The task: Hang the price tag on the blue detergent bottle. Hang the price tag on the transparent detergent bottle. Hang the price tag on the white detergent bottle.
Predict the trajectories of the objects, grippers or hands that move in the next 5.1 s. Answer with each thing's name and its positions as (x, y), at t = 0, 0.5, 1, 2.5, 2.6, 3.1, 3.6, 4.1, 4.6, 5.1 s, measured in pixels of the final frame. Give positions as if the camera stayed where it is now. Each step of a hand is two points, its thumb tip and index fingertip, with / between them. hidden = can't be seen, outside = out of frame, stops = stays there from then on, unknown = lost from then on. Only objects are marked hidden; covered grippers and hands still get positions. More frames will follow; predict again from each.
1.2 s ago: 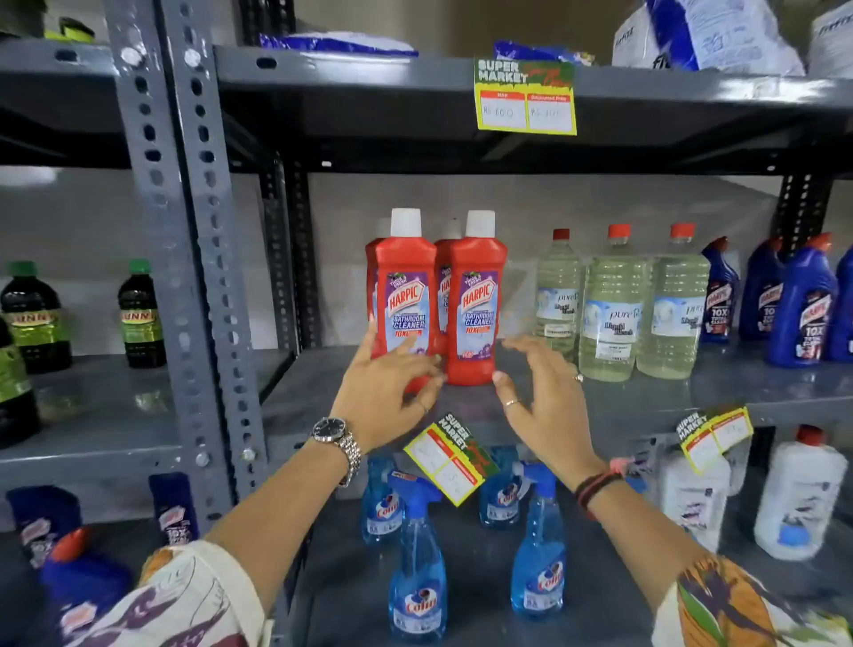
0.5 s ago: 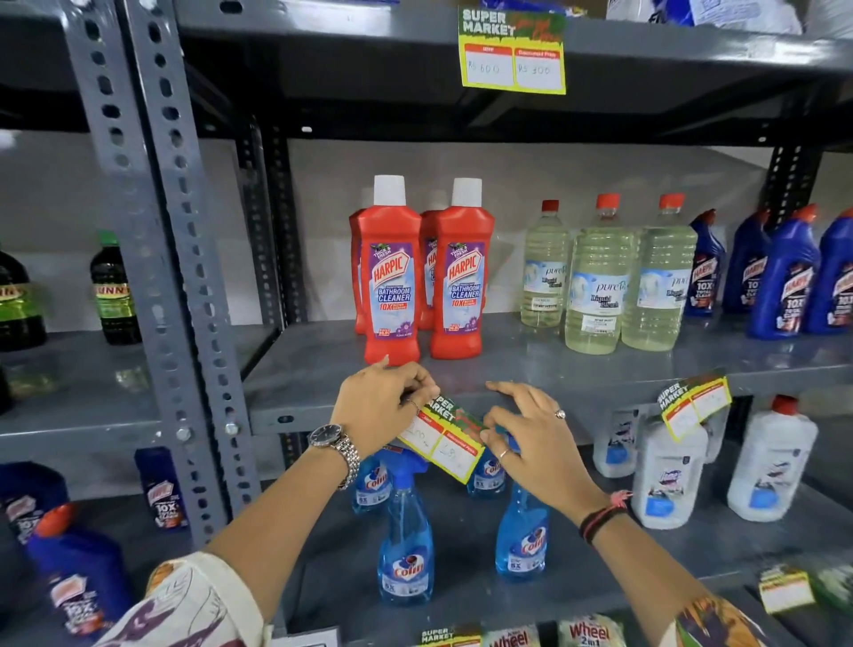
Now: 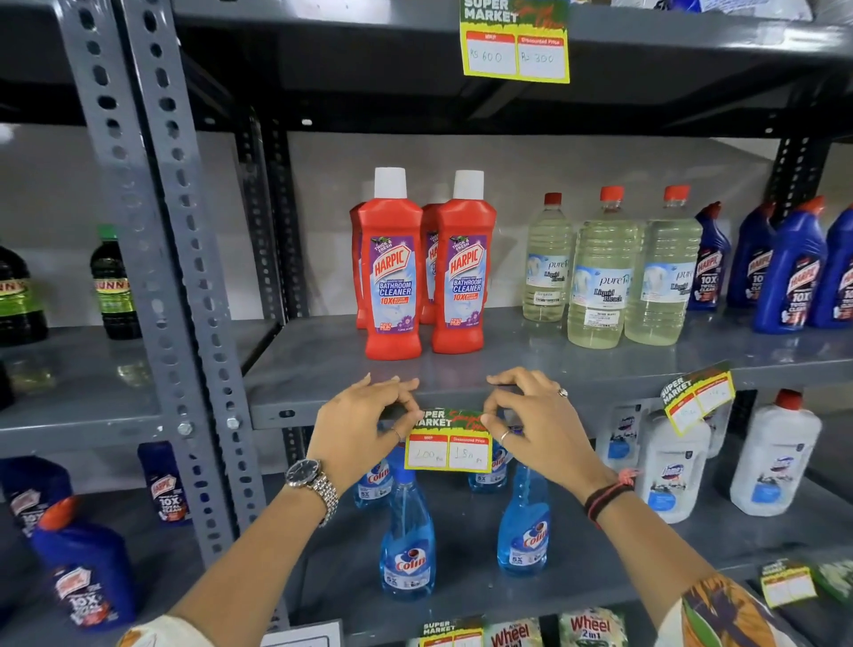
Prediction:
yellow and green price tag: (449, 442) (449, 425) (451, 424) (401, 428) (401, 428) (401, 428) (401, 428) (401, 428) (401, 428) hidden
yellow and green price tag: (697, 396) (697, 396) (697, 396) (714, 391) (718, 394) (703, 403) (696, 400) stops
left hand: (420, 414)/(411, 414) (415, 404)/(411, 400) (427, 392)/(413, 388) (668, 372)/(652, 375) (668, 378)/(655, 384) (669, 383)/(658, 387) (674, 378)/(657, 386) (661, 376)/(649, 367) outside/(842, 345) outside
right hand: (486, 418)/(489, 423) (484, 398)/(489, 403) (452, 390)/(486, 385) (721, 362)/(724, 372) (722, 364)/(729, 375) (721, 379)/(728, 385) (699, 377)/(717, 365) (727, 370)/(731, 355) outside outside

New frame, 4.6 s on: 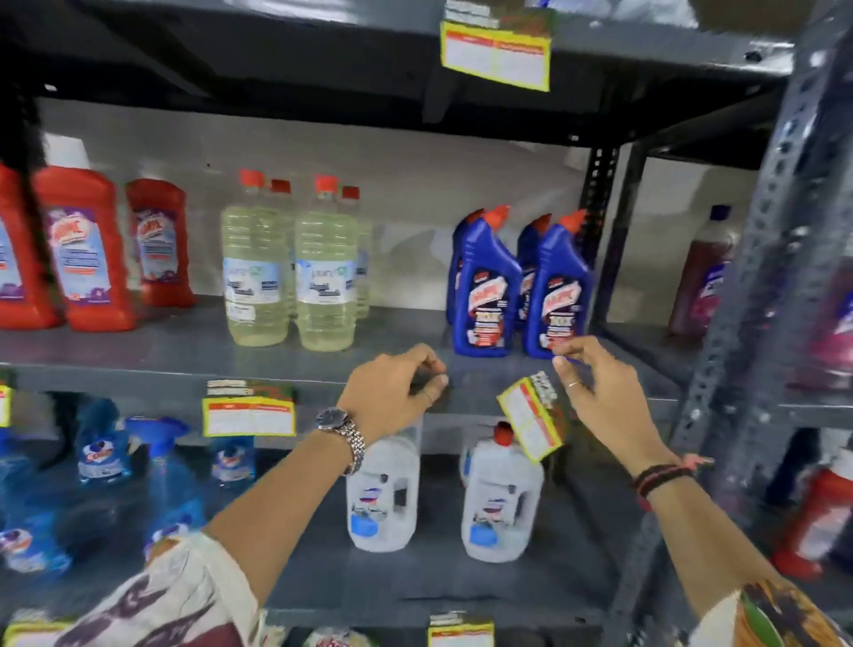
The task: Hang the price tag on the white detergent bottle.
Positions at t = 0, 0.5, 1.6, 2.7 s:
yellow and green price tag: (534, 414) (539, 422) stops
left hand: (443, 378)/(436, 369) (555, 379)/(545, 371) (526, 399)/(516, 395) (529, 395)/(517, 387)
right hand: (558, 360)/(559, 356) (569, 437)/(573, 431) (580, 405)/(586, 411) (582, 400)/(593, 392)

